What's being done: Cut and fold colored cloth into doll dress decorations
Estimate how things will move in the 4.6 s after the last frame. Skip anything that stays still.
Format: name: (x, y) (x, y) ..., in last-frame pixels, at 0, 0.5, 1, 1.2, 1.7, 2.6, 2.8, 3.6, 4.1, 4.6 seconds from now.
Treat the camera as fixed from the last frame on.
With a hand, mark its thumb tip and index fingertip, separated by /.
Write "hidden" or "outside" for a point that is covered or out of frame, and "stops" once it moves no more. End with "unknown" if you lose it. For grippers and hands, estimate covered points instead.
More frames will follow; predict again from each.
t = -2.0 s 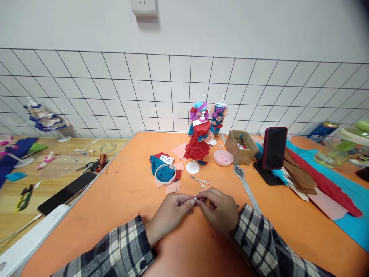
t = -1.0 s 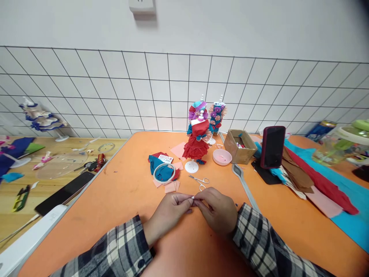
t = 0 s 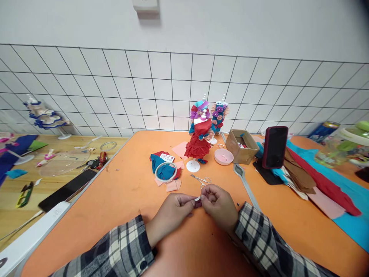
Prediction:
left hand: (200, 203)/(204, 209) (200, 203)/(206, 205) (199, 201)/(203, 211) (199, 201)/(203, 203) (199, 198)/(202, 197) (198, 203)/(205, 197) (198, 202)/(205, 196) (199, 201)/(206, 201) (195, 200)/(202, 205) (198, 199)/(203, 201)
right hand: (202, 199)/(201, 200) (200, 202)/(194, 201) (200, 198)/(199, 201) (200, 198)/(197, 198) (202, 197)/(198, 190) (200, 196)/(198, 199) stops

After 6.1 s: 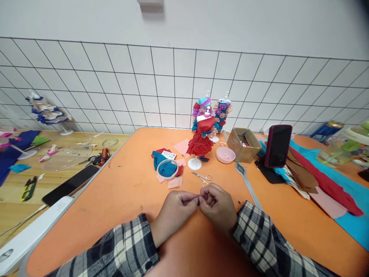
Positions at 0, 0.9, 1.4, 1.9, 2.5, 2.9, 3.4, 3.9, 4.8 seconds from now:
small folded pink cloth piece: (199, 197) (199, 195) (196, 196) (197, 195) (197, 196) (197, 196) (198, 196) (197, 197) (197, 187)
left hand: (200, 201)/(203, 211) (199, 199)/(203, 201) (198, 199)/(203, 202) (197, 198)/(203, 204) (197, 201)/(199, 211) (198, 199)/(201, 206) (200, 199)/(202, 201) (197, 200)/(200, 208) (190, 188)/(193, 189)
right hand: (203, 200)/(202, 201) (201, 196)/(201, 198) (200, 196)/(197, 200) (200, 197)/(196, 198) (199, 197)/(200, 199) (199, 195)/(200, 198) (199, 194)/(199, 198) (198, 196)/(198, 200) (205, 184)/(206, 186)

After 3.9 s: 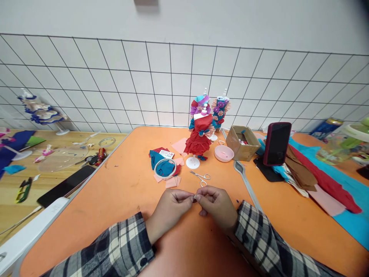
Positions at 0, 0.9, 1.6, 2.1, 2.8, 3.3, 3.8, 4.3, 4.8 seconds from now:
small folded pink cloth piece: (194, 197) (194, 187) (193, 188) (195, 186) (192, 193) (192, 194) (192, 195) (193, 197) (193, 192)
left hand: (194, 200)/(197, 208) (187, 188)/(190, 189) (183, 188)/(188, 188) (183, 190)/(190, 186) (190, 193)/(192, 194) (190, 194)/(194, 194) (190, 195)/(195, 196) (193, 197)/(195, 198) (190, 195)/(194, 194)
right hand: (195, 196)/(196, 200) (203, 183)/(204, 186) (249, 133)/(243, 132) (250, 139)/(246, 137) (254, 142)/(249, 134) (253, 145)/(244, 134) (252, 136)/(245, 134) (251, 140)/(243, 132) (201, 192)/(194, 184)

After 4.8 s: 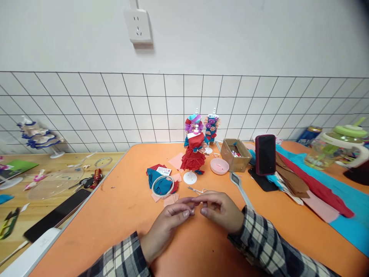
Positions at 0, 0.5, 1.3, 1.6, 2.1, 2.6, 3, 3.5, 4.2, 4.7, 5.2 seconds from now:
small folded pink cloth piece: (192, 211) (194, 213) (200, 208) (198, 211) (194, 209) (191, 212) (193, 214) hidden hidden hidden hidden
left hand: (190, 214)/(194, 213) (192, 213)/(195, 216) (188, 211)/(188, 193) (187, 211)/(192, 204) (189, 209)/(192, 214) (190, 210)/(193, 217) (192, 212)/(194, 218) (192, 215)/(196, 206) (193, 220)/(198, 215) (194, 220)/(199, 217) (194, 222)/(199, 219)
right hand: (200, 210)/(192, 202) (196, 212)/(196, 213) (202, 208)/(199, 211) (199, 211)/(197, 214) (200, 206)/(196, 209) (196, 215)/(191, 208) (196, 213)/(193, 215) (231, 189)/(226, 191) (244, 192)/(240, 192) (244, 192)/(241, 192) (244, 197)/(240, 197)

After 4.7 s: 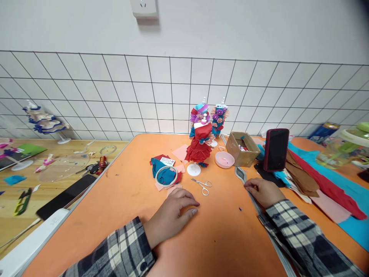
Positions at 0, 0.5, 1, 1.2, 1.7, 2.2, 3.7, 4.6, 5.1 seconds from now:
stack of pink cloth squares: (174, 188) (174, 188) (174, 188) (174, 188) (174, 188) (174, 188) (164, 194) (168, 197) (166, 198)
small red cloth piece: hidden hidden hidden hidden hidden (178, 179) (180, 188) (186, 192) (186, 192)
left hand: (197, 210)/(201, 208) (197, 211)/(201, 209) (198, 212)/(202, 210) (198, 213)/(202, 211) (198, 214)/(202, 212) (170, 193)/(173, 191) (163, 188)/(166, 186) (166, 185)/(169, 182) (166, 186)/(163, 182)
right hand: (248, 186)/(244, 186) (248, 191)/(243, 190) (248, 189)/(243, 186) (249, 189)/(242, 181) (245, 187)/(240, 174) (238, 200)/(241, 184) (187, 186)/(184, 166) (197, 189)/(190, 168) (198, 189)/(195, 166)

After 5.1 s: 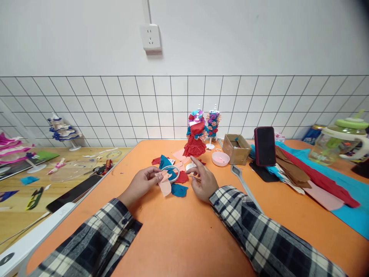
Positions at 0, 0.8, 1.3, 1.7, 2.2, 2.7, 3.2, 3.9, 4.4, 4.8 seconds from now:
stack of pink cloth squares: (165, 186) (174, 195) (184, 200) (179, 197) (179, 198) (189, 197) (187, 197) (193, 193) stops
small teal cloth piece: (179, 190) (179, 190) (179, 190) (179, 190) (179, 190) (179, 190) (179, 190) (199, 187) stops
left hand: (166, 176)/(163, 175) (170, 196)/(177, 181) (181, 197)/(184, 197) (182, 197)/(180, 197) (182, 198)/(177, 196) (189, 203)/(187, 196) (182, 197)/(184, 200) (173, 182)/(174, 184) (170, 183)/(170, 180) (185, 202)/(193, 196)
right hand: (194, 180)/(191, 157) (188, 181)/(185, 167) (191, 174)/(192, 162) (186, 195)/(185, 171) (190, 197)/(184, 173) (196, 192)/(190, 171) (194, 194)/(191, 172) (200, 192)/(192, 173) (199, 192)/(192, 172) (204, 188)/(195, 169)

